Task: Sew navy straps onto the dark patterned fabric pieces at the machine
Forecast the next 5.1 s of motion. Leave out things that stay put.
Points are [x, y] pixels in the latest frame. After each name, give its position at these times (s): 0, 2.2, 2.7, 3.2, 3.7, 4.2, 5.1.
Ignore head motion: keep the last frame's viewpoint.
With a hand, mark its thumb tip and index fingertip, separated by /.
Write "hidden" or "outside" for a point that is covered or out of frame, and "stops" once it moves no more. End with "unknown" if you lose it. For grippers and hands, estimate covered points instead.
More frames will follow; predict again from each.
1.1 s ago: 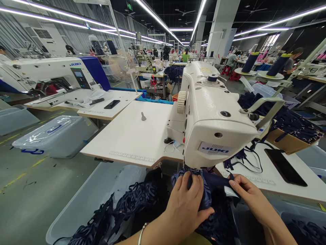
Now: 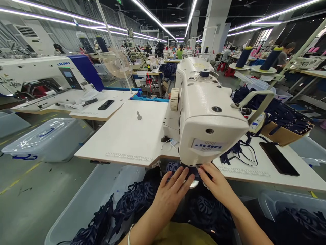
dark navy patterned fabric piece: [187, 178] [177, 180] [187, 199] [206, 203] [211, 211] [198, 213] [202, 210]
navy strap: hidden hidden hidden [248, 183] [248, 185] [193, 186] [196, 186]
left hand: [185, 187]/[193, 177] [93, 159]/[101, 159] [178, 185]/[181, 195] [154, 169]/[157, 175] [115, 163]/[120, 163] [190, 191]/[192, 194] [193, 195]/[196, 191]

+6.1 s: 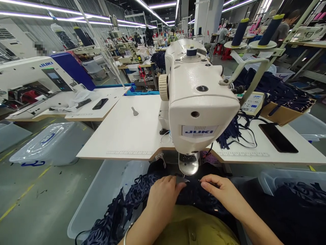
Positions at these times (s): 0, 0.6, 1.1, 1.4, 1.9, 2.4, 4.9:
dark navy patterned fabric piece: [194, 192] [194, 194] [194, 194] [189, 194] [189, 195] [192, 189] [129, 184]
navy strap: [194, 180] [196, 181] [208, 180] [215, 186] [216, 190] [204, 160] hidden
left hand: [185, 184]/[182, 179] [196, 189]/[196, 188] [194, 187]/[197, 185] [195, 188]/[197, 185] [194, 191]/[197, 188] [186, 168]/[181, 168] [192, 179]/[190, 163]
right hand: [201, 183]/[200, 186] [198, 183]/[191, 185] [199, 185]/[200, 184] [202, 189]/[203, 191] [203, 191]/[202, 195] [196, 165]/[197, 166] unknown

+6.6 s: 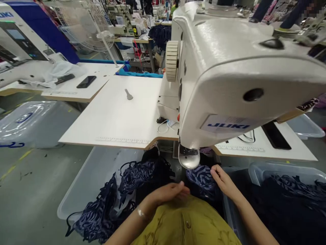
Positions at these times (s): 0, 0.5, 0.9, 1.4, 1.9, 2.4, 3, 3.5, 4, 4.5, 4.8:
dark navy patterned fabric piece: [203, 181] [193, 180] [201, 186] [204, 170] [205, 180] [204, 179] [205, 179] [206, 178] [218, 180] [204, 197] [191, 181]
left hand: [182, 181]/[185, 191] [176, 164]/[183, 168] [198, 183]/[198, 190] [193, 171]/[193, 164] [189, 169]/[192, 156] [191, 168]/[192, 154] [191, 169]/[189, 155] [191, 168]/[190, 155] [187, 172]/[189, 167] [189, 197]/[191, 202] [167, 168]/[175, 159]
right hand: [211, 171]/[212, 175] [201, 185]/[198, 171] [198, 185]/[195, 188] [200, 156]/[204, 162] [200, 151]/[196, 153] [199, 148]/[196, 153] [198, 149]/[194, 152] [205, 158]/[204, 159] [231, 171]/[226, 173] [219, 208]/[217, 210] [195, 154]/[194, 158]

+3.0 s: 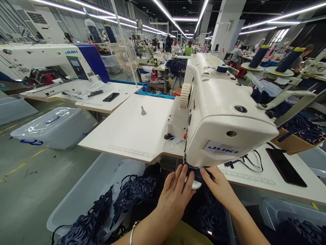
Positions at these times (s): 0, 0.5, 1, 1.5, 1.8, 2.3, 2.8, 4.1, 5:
dark navy patterned fabric piece: [208, 203] [209, 203] [221, 206] [205, 220] [193, 202] [206, 203] [204, 202] [205, 195] [207, 204]
navy strap: hidden hidden hidden hidden hidden hidden hidden [241, 154] [210, 166]
left hand: [194, 189]/[193, 174] [194, 188]/[194, 174] [190, 192]/[193, 187] [190, 216]/[192, 223] [172, 183]/[180, 176] [188, 193]/[198, 182] [186, 188]/[195, 176] [188, 185]/[197, 176] [193, 194]/[202, 186]
right hand: [202, 169]/[198, 172] [209, 180]/[208, 182] [235, 198]/[230, 200] [219, 231]/[218, 235] [199, 173]/[197, 178] [203, 168]/[203, 170] [203, 165]/[205, 170] [244, 145]/[242, 151] [204, 167]/[206, 170]

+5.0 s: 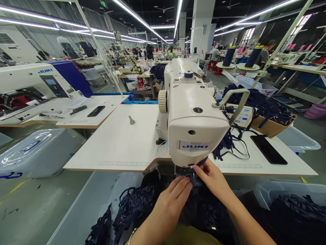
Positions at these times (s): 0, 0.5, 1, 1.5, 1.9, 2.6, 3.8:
navy strap: [200, 163] [195, 168] [192, 171] [190, 171] hidden hidden hidden
left hand: [185, 194]/[193, 184] [186, 195]/[195, 186] [189, 191]/[196, 182] [190, 191]/[194, 178] [193, 185]/[192, 173] stops
right hand: [194, 166]/[197, 168] [192, 166]/[192, 166] [194, 165]/[194, 167] [191, 161]/[185, 158] [191, 159]/[185, 159] [191, 157]/[185, 156] [191, 158]/[185, 156]

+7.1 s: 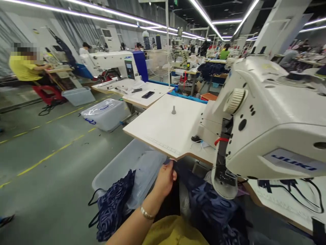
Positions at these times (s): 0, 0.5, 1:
dark navy patterned fabric piece: [214, 208] [221, 211] [245, 219]
navy strap: [172, 165] [174, 168] [200, 184]
left hand: [175, 161]/[177, 164] [186, 179]/[181, 176] [216, 185]/[219, 191]

